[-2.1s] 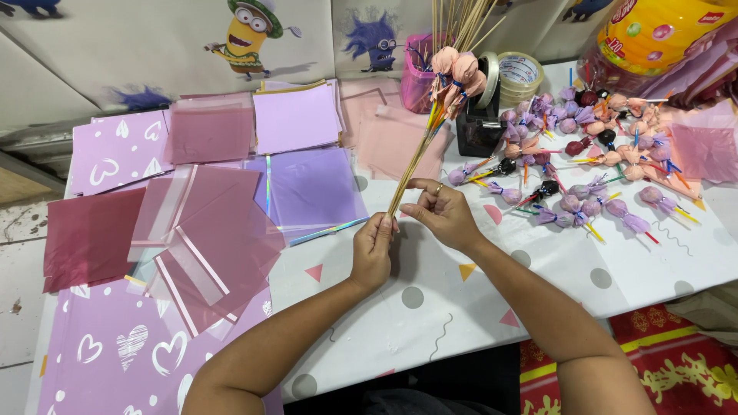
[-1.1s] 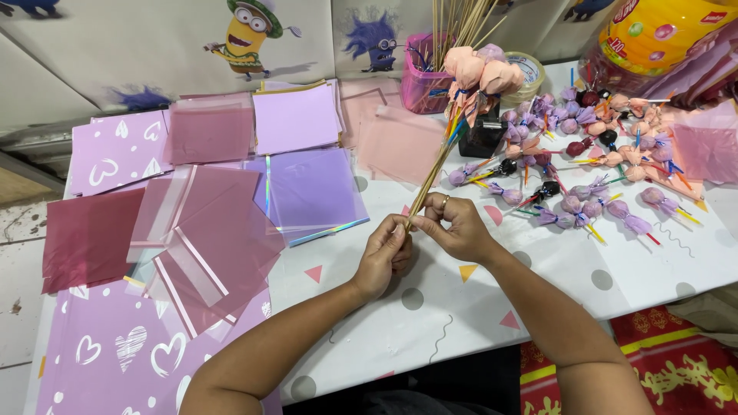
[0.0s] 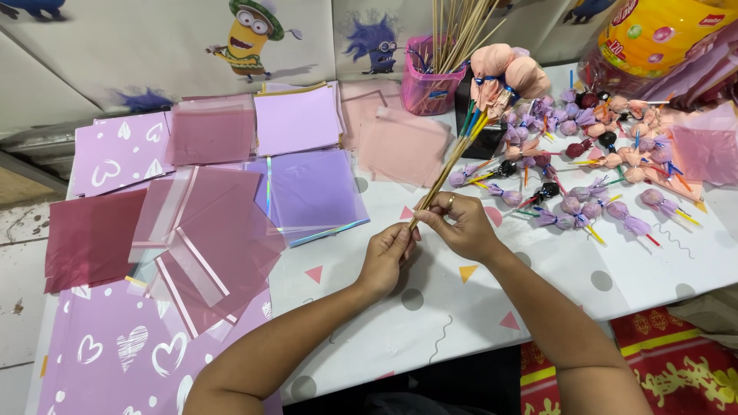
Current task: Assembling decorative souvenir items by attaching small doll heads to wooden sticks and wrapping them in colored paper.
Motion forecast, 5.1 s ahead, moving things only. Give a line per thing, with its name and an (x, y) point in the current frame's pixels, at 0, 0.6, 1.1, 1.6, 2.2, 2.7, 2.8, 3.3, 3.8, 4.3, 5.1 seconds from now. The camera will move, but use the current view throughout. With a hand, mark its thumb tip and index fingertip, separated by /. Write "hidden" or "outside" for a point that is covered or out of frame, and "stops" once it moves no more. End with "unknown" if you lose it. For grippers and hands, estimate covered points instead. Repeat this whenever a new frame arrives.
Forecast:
bunch of paper-wrapped lollipop heads on wooden sticks: (476, 122) (487, 125) (464, 126) (453, 117) (509, 136) (508, 150) (500, 157) (491, 186) (468, 202) (417, 179) (380, 230)
left hand: (405, 225)/(419, 240) (415, 232)/(424, 248) (416, 238)/(427, 241) (426, 241)/(443, 241) (416, 235)/(428, 240) (423, 233)/(426, 221) (428, 235)/(420, 225) (405, 218)/(404, 221) (378, 201)/(377, 198) (332, 170)/(332, 170) (383, 243)/(390, 210)
right hand: (415, 213)/(415, 214) (424, 219)/(423, 208) (416, 219)/(431, 221) (423, 225)/(425, 216) (426, 214)/(432, 207) (440, 200)/(437, 202) (429, 210)/(429, 209) (470, 196)/(457, 183) (457, 218)/(444, 186) (465, 210)/(474, 160) (427, 266)/(424, 201)

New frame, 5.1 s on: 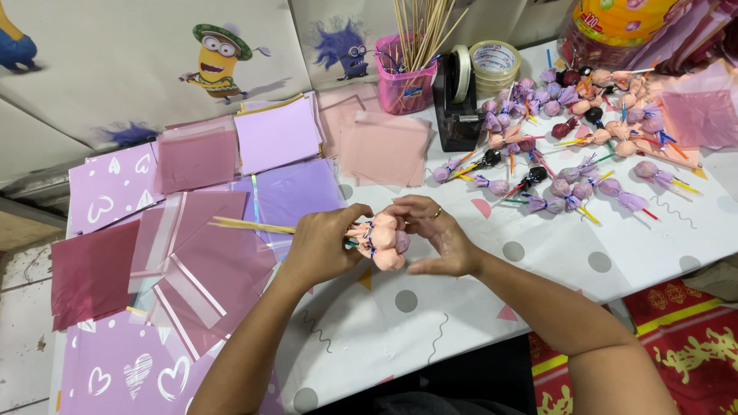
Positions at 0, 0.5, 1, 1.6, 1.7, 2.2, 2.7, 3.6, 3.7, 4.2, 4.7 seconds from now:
bunch of paper-wrapped lollipop heads on wooden sticks: (360, 237) (358, 235) (364, 232) (365, 232) (364, 233) (372, 237) (364, 226) (371, 217) (371, 217) (377, 211) (395, 187)
left hand: (367, 250)/(369, 217) (376, 257)/(374, 221) (390, 260)/(381, 214) (391, 258)/(381, 216) (391, 257)/(381, 215) (395, 264)/(385, 222) (393, 245)/(377, 208) (390, 222)/(379, 204) (389, 221)/(378, 203) (367, 237)/(363, 189) (368, 220)/(361, 208)
right hand: (408, 270)/(399, 204) (403, 251)/(393, 198) (407, 241)/(396, 190) (407, 239)/(396, 191) (407, 240)/(396, 192) (404, 237)/(394, 195) (399, 246)/(402, 179) (388, 231)/(405, 214) (389, 230)/(406, 212) (399, 209)/(417, 190) (420, 185)/(440, 172)

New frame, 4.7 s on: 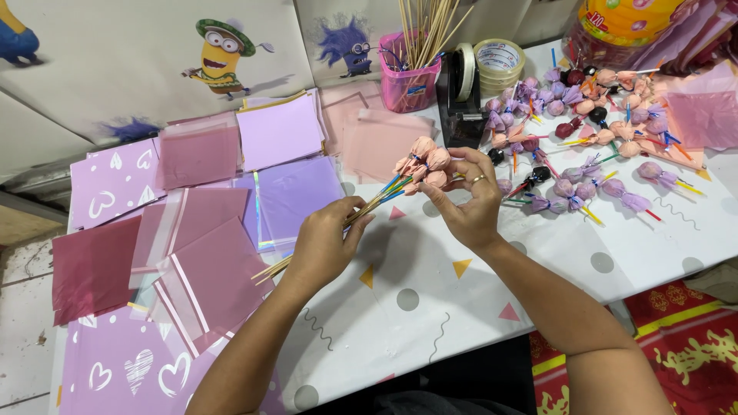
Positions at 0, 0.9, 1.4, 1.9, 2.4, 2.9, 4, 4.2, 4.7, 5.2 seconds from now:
bunch of paper-wrapped lollipop heads on wooden sticks: (398, 184) (408, 204) (411, 199) (408, 200) (414, 190) (418, 190) (378, 216) (375, 221) (376, 231) (375, 234)
left hand: (370, 217)/(363, 205) (371, 231)/(379, 218) (346, 228)/(357, 216) (354, 223)/(361, 214) (358, 218)/(362, 210) (360, 221)/(365, 211) (362, 224)/(359, 221) (375, 228)/(370, 234) (379, 241)/(369, 247) (379, 245)/(370, 250)
right hand: (422, 183)/(443, 170) (406, 208)/(414, 206) (411, 199)/(422, 196) (409, 201)/(420, 198) (416, 194)/(423, 190) (418, 192)/(425, 188) (432, 196)/(418, 170) (426, 199)/(407, 180) (421, 215)/(396, 197) (422, 217)/(400, 202)

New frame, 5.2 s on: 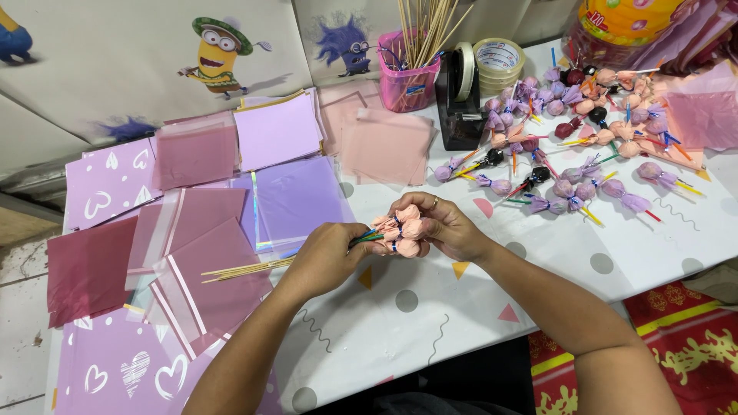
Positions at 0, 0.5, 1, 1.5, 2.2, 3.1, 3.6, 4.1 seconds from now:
bunch of paper-wrapped lollipop heads on wooden sticks: (374, 235) (373, 235) (376, 231) (376, 241) (378, 245) (382, 249) stops
left hand: (378, 246)/(369, 251) (381, 244)/(371, 247) (378, 242)/(373, 229) (383, 252)/(374, 233) (393, 261)/(380, 240) (406, 270)/(383, 235) (407, 263)/(389, 239) (407, 266)/(388, 241)
right hand: (421, 218)/(399, 203) (420, 221)/(407, 207) (433, 199)/(397, 185) (421, 246)/(394, 218) (416, 251)/(397, 223) (420, 236)/(401, 230) (419, 244)/(403, 232) (418, 248)/(403, 234)

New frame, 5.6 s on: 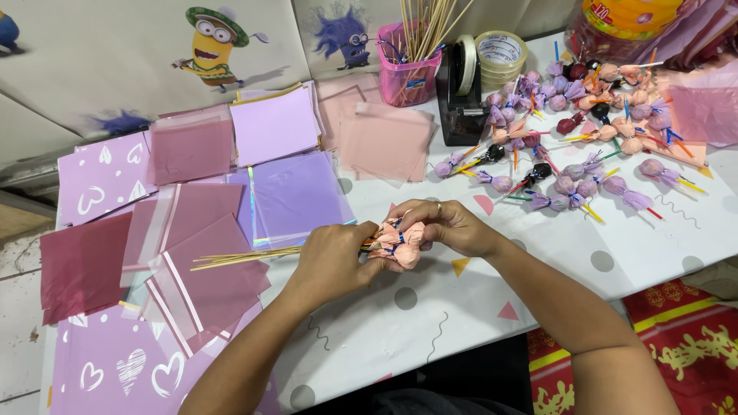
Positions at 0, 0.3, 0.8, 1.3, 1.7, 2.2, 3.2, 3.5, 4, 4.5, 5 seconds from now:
bunch of paper-wrapped lollipop heads on wooden sticks: (376, 243) (378, 245) (379, 249) (377, 242) (377, 244) (380, 251) (379, 245) (379, 248) (378, 247) (379, 247) (378, 217)
left hand: (389, 266)/(374, 237) (388, 266)/(376, 240) (391, 269)/(377, 245) (386, 261)/(374, 235) (374, 265)/(371, 239) (370, 270)/(373, 248) (376, 265)/(375, 237) (376, 267)/(376, 242) (377, 267)/(377, 240) (377, 265)/(376, 245) (398, 253)/(383, 178)
right hand: (424, 230)/(403, 229) (426, 233)/(405, 230) (422, 235)/(406, 232) (426, 218)/(397, 217) (418, 238)/(390, 220) (413, 245)/(392, 228) (406, 278)/(384, 220) (404, 281)/(383, 224) (405, 278)/(384, 224) (397, 249)/(383, 227) (398, 237)/(397, 186)

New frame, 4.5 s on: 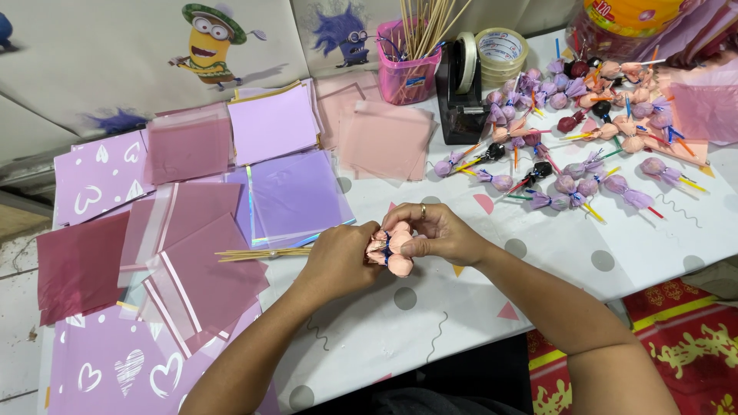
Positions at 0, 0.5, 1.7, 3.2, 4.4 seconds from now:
bunch of paper-wrapped lollipop heads on wooden sticks: (378, 248) (377, 217) (371, 234) (372, 242) (458, 153)
left hand: (376, 266)/(376, 245) (398, 254)/(383, 178) (400, 272)/(398, 189) (396, 285)/(399, 204) (399, 233)/(406, 242)
right hand: (397, 250)/(382, 227) (398, 238)/(397, 186) (407, 270)/(399, 194) (420, 238)/(397, 205) (417, 194)/(411, 191)

